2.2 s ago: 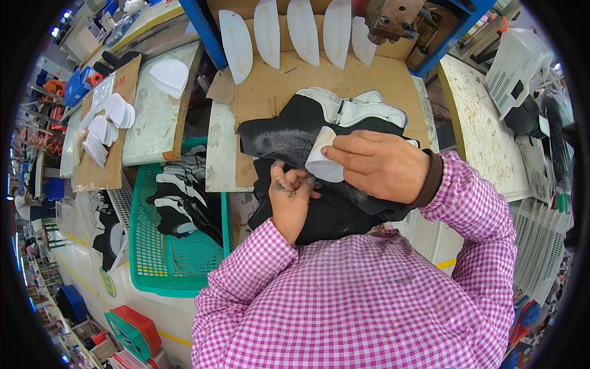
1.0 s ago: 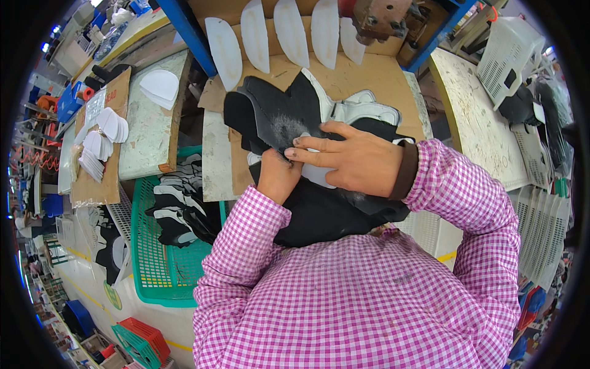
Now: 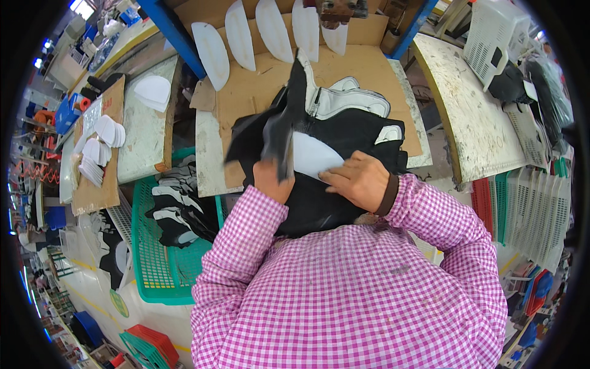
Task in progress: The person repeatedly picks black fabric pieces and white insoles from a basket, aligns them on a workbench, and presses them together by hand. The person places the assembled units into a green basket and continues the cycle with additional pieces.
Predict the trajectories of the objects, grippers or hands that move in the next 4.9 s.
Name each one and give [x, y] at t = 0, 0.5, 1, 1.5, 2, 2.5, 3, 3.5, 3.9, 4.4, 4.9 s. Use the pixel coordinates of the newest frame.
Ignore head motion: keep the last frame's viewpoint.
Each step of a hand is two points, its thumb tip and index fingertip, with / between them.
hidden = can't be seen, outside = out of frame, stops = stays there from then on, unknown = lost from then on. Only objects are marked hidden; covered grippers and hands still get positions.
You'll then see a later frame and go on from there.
black fabric shoe upper with white trim: [295, 125] [244, 130] [299, 126] [275, 136] [229, 116] [164, 247] [160, 262] [177, 205] [183, 208] [206, 216] [163, 198]
white curved insole piece: [313, 157] [262, 149] [312, 148] [293, 158] [243, 141] hidden hidden hidden hidden hidden hidden
left hand: [288, 158]/[288, 141] [236, 163]/[232, 152] [276, 170]/[278, 161] [285, 186]/[272, 167] [206, 213]/[207, 202] [140, 272]/[139, 266] [147, 277]/[144, 273] [163, 244]/[166, 235] [169, 238]/[173, 232] [163, 237]/[167, 228] [156, 230]/[156, 215]
right hand: [335, 197]/[333, 184] [326, 230]/[314, 211] [323, 147]/[318, 133] [294, 168]/[290, 147] [253, 127]/[269, 124] [215, 213]/[164, 213] [275, 172]/[243, 154] [204, 184]/[216, 195] [219, 196]/[206, 190] [187, 182]/[188, 169] [198, 173]/[174, 169]

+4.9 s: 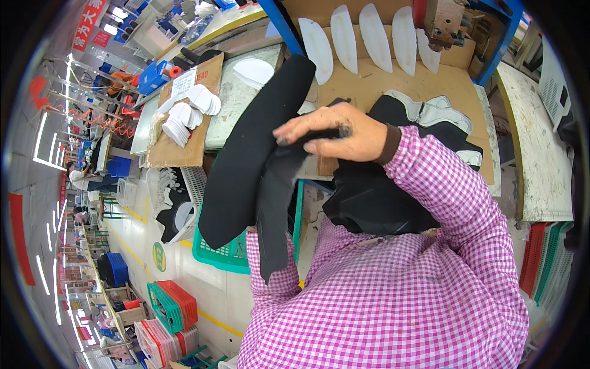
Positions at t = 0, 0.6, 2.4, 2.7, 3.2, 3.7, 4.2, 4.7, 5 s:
black fabric shoe upper with white trim: [260, 166] [244, 155] [230, 172] [247, 194] [240, 236] [217, 213] [252, 208] [253, 196] [253, 196]
black fabric shoe upper with white trim: [387, 196] [387, 196] [387, 196] [387, 196] [387, 196] [387, 196] [387, 196] [445, 167] [414, 151]
left hand: [238, 195]/[243, 182] [233, 191]/[243, 166] [216, 215]/[205, 203] [230, 227]/[218, 213] [223, 255]/[207, 236] [241, 223]/[235, 223] [282, 226]/[278, 219] [295, 179]/[297, 158] [382, 185]/[386, 165]
right hand: [309, 148]/[287, 139] [293, 126]/[284, 119] [320, 178]/[294, 171] [287, 208]/[245, 138] [269, 246]/[243, 199] [365, 157]/[348, 135] [416, 175]/[418, 142] [459, 161]/[467, 134] [430, 119]/[440, 95]

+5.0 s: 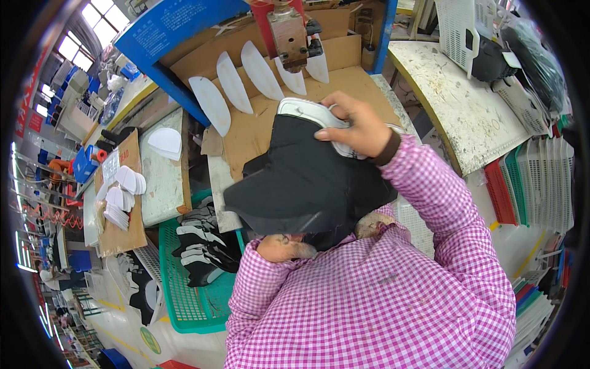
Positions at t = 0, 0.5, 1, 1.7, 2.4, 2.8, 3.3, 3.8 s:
black fabric shoe upper with white trim: [304, 175] [279, 125] [256, 104] [282, 95] [318, 107] [252, 100] [285, 101] [296, 111]
left hand: [297, 212]/[296, 192] [233, 170]/[239, 154] [186, 157]/[189, 144] [215, 122]/[218, 114] [251, 138]/[248, 128] [180, 148]/[186, 141] [209, 132]/[213, 124] [219, 144]/[221, 134]
right hand: [318, 135]/[322, 108] [375, 123]/[361, 120] [338, 82]/[335, 81] [371, 93]/[368, 90] [406, 111]/[401, 106] [347, 78]/[343, 79] [383, 100]/[379, 94] [392, 107]/[386, 100]

